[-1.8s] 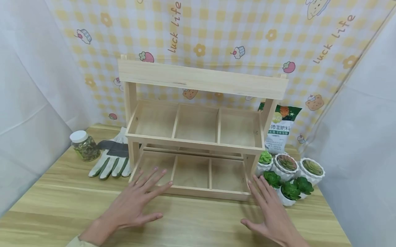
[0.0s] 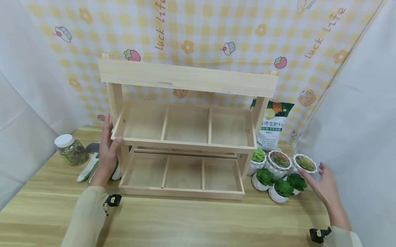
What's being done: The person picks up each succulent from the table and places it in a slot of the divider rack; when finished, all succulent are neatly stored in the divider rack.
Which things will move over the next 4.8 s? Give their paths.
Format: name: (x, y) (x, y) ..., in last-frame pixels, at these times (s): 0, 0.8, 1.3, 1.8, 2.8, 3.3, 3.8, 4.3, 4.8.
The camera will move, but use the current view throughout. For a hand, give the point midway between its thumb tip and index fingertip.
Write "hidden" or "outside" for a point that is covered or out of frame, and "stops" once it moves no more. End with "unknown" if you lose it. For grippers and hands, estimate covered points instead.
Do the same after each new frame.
olive-green succulent in white ribbed pot: (304, 166) (303, 166) (303, 166) (304, 166) (314, 162) (321, 164) (308, 167) (295, 170) (270, 174)
right hand: (313, 167) (308, 165) (307, 166) (307, 167) (319, 162) (327, 163) (318, 165) (303, 168) (274, 173)

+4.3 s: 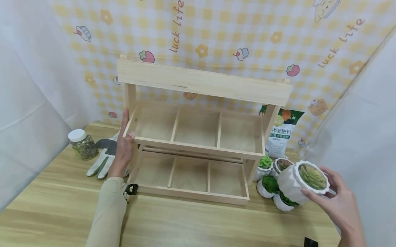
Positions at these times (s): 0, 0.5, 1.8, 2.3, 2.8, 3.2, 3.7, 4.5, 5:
olive-green succulent in white ribbed pot: (304, 181) (277, 183) (247, 185) (241, 183) (237, 179) (234, 175) (231, 177) (228, 179) (228, 179)
right hand: (311, 178) (281, 181) (249, 183) (243, 180) (239, 177) (237, 173) (233, 176) (229, 178) (230, 178)

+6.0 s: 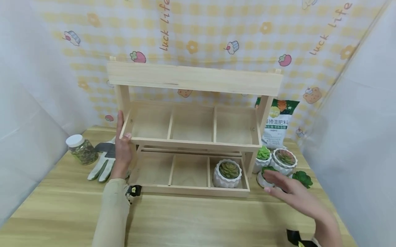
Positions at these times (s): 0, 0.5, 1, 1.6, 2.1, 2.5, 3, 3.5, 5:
pink-tipped succulent in white ribbed pot: (283, 161) (283, 161) (283, 161) (283, 160) (283, 160) (283, 160) (285, 158) (293, 153) (290, 172)
right hand: (264, 179) (295, 162) (290, 157) (284, 161) (282, 161) (283, 160) (287, 157) (297, 151) (295, 164)

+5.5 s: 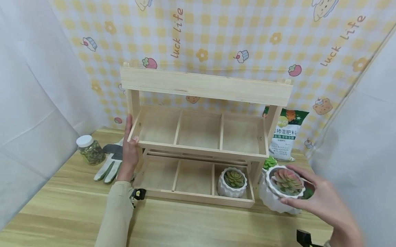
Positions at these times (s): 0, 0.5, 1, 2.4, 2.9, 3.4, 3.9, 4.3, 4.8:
pink-tipped succulent in white ribbed pot: (282, 187) (262, 193) (243, 197) (210, 187) (199, 180) (194, 174) stops
right hand: (283, 183) (264, 188) (242, 194) (208, 183) (198, 176) (192, 172) (190, 171) (189, 173) (190, 175)

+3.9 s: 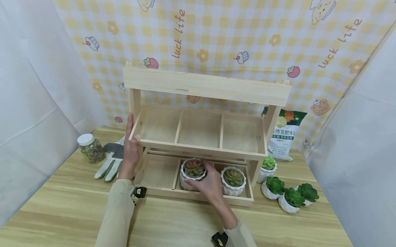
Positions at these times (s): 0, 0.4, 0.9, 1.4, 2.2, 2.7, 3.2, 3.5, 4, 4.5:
right hand: (190, 169) (190, 172) (190, 174) (191, 174) (233, 187) (277, 177) (283, 164) (275, 164) (269, 165) (267, 165)

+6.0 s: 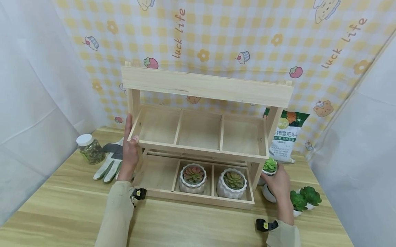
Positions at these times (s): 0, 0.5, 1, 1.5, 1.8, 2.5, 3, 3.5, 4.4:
bright green succulent in white ribbed pot: (269, 169) (270, 167) (275, 165) (281, 163) (285, 163) (286, 167) (289, 172) (283, 180) (220, 198)
right hand: (268, 167) (270, 164) (277, 162) (284, 161) (290, 160) (292, 162) (298, 167) (292, 175) (223, 193)

